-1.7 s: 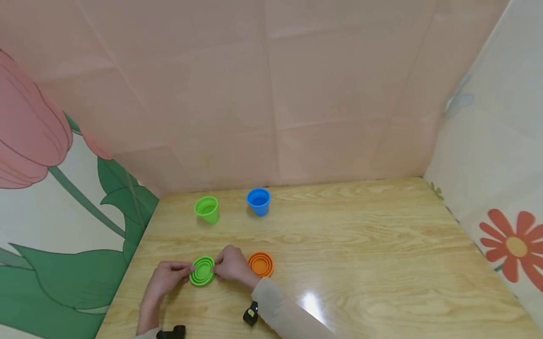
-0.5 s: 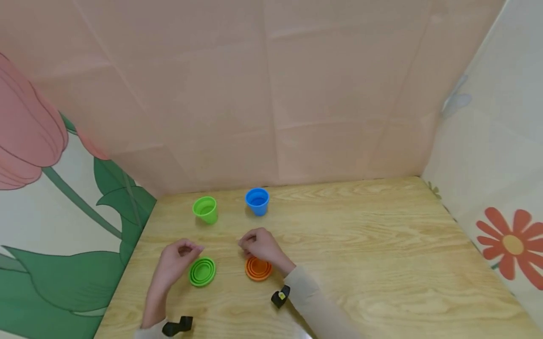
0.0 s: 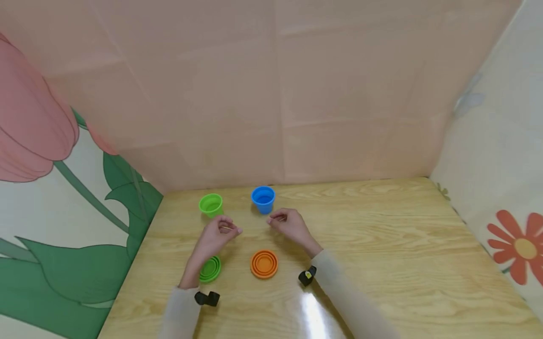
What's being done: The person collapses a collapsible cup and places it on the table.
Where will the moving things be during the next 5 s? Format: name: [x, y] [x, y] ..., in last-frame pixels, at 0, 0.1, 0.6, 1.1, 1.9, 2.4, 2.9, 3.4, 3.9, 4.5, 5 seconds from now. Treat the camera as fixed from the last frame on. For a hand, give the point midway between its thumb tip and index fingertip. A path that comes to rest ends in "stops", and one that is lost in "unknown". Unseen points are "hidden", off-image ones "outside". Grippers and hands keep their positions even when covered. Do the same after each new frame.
blue collapsible cup: [264, 200] [264, 200] [264, 200] [264, 198] [264, 198] [270, 203] [283, 212] [298, 229] [303, 244] stops
left hand: [246, 226] [251, 223] [266, 206] [272, 202] [272, 198] [277, 202] [289, 212] [303, 231] [308, 244] stops
right hand: [279, 221] [282, 217] [288, 202] [285, 199] [275, 199] [283, 203] [297, 213] [310, 232] [315, 246] stops

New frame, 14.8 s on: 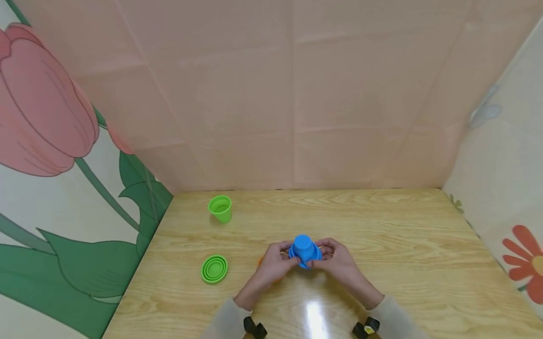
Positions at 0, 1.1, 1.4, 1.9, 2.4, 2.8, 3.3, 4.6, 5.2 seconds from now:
blue collapsible cup: [305, 251] [307, 254] [307, 251] [309, 255] [310, 257] [309, 262] [310, 266] stops

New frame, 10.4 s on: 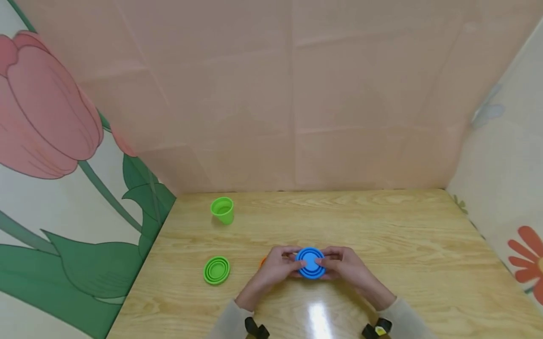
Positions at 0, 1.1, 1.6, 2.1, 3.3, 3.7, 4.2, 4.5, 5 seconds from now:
blue collapsible cup: [311, 263] [310, 261] [313, 257] [311, 256] [308, 256] [308, 256] [303, 253] [297, 246] [285, 232]
left hand: [317, 257] [314, 258] [314, 257] [313, 258] [308, 251] [307, 252] [302, 249] [296, 241] [286, 228]
right hand: [325, 258] [321, 260] [327, 255] [326, 256] [328, 255] [328, 255] [323, 251] [317, 243] [306, 230]

